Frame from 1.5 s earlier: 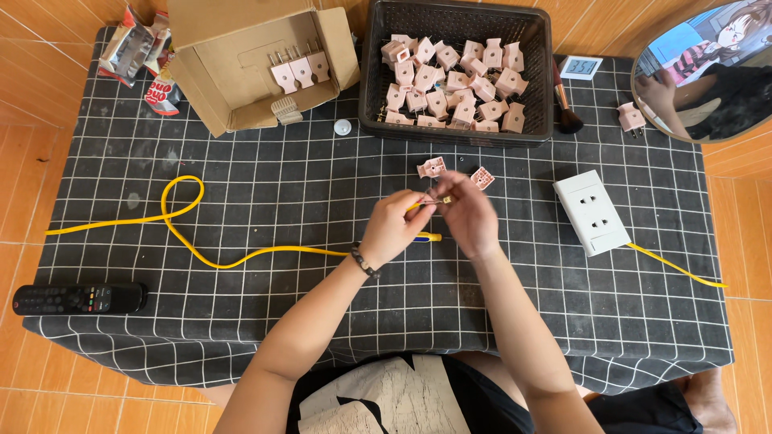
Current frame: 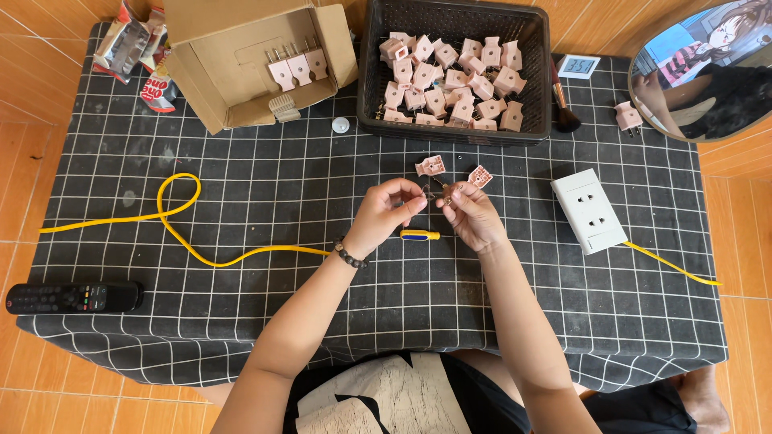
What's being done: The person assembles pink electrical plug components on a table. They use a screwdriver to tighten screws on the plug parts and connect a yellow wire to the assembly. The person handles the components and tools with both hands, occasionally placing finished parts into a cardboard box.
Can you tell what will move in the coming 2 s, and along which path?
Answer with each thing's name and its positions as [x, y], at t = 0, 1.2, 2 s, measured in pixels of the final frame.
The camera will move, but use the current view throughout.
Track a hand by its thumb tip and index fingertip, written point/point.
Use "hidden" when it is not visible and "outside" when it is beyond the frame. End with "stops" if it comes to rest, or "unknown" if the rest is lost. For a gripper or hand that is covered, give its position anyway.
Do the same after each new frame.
right hand: [451, 187]/[447, 185] [435, 199]/[436, 191] [439, 195]/[439, 194]

